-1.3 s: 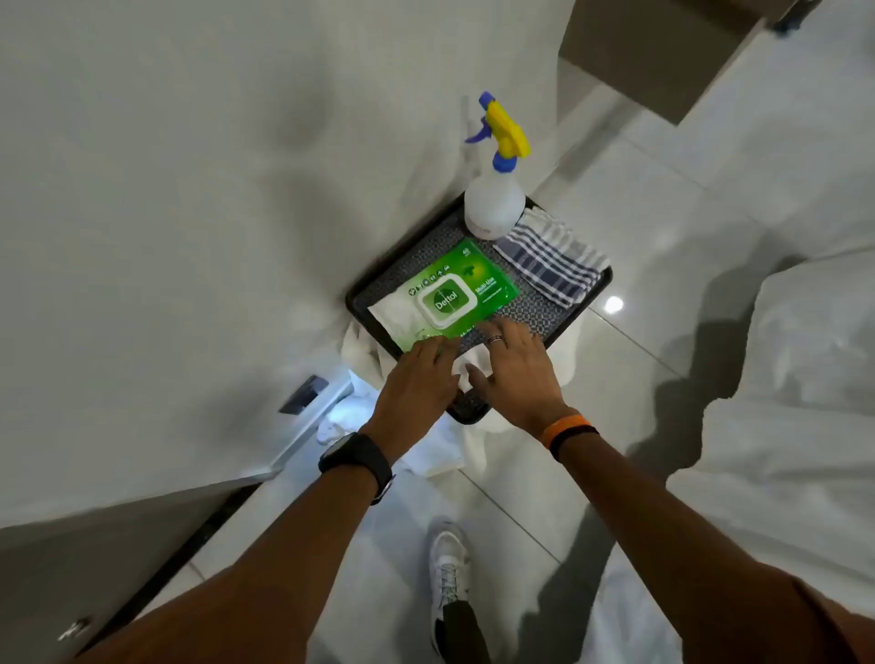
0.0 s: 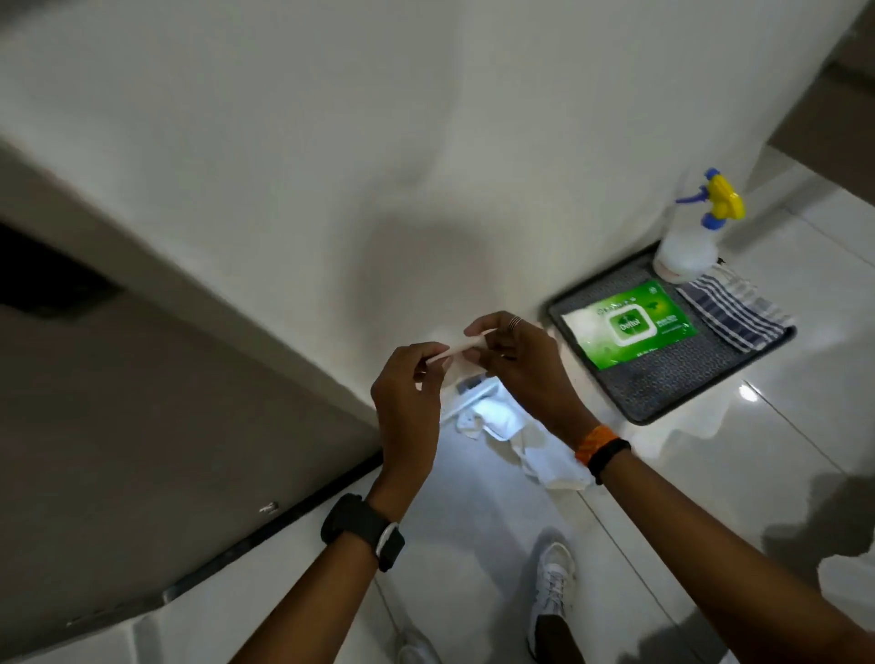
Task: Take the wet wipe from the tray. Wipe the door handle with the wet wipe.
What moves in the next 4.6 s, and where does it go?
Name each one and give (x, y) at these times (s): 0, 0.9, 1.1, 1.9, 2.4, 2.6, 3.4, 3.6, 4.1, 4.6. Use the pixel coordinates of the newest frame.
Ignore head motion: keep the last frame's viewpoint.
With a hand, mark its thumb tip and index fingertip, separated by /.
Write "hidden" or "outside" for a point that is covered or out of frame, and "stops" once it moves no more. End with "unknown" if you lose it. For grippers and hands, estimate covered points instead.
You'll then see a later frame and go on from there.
folded white wet wipe: (458, 352) outside outside outside outside outside outside outside outside outside
right hand: (459, 357)/(461, 345) outside outside outside outside outside outside outside outside outside

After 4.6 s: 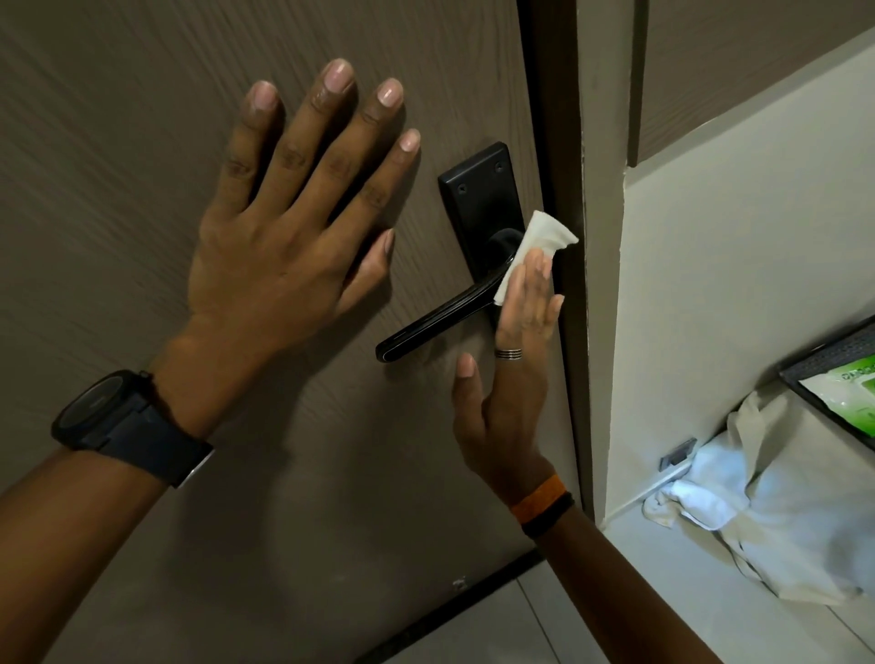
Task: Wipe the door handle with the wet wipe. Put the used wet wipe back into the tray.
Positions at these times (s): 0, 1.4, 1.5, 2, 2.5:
folded white wet wipe: (535, 249) (673, 381) (795, 391) outside outside
left hand: (382, 211)/(388, 107) (681, 383)/(681, 336) (778, 386)/(786, 339) outside outside
right hand: (463, 342)/(515, 277) (687, 383)/(691, 373) (775, 396)/(780, 386) outside outside

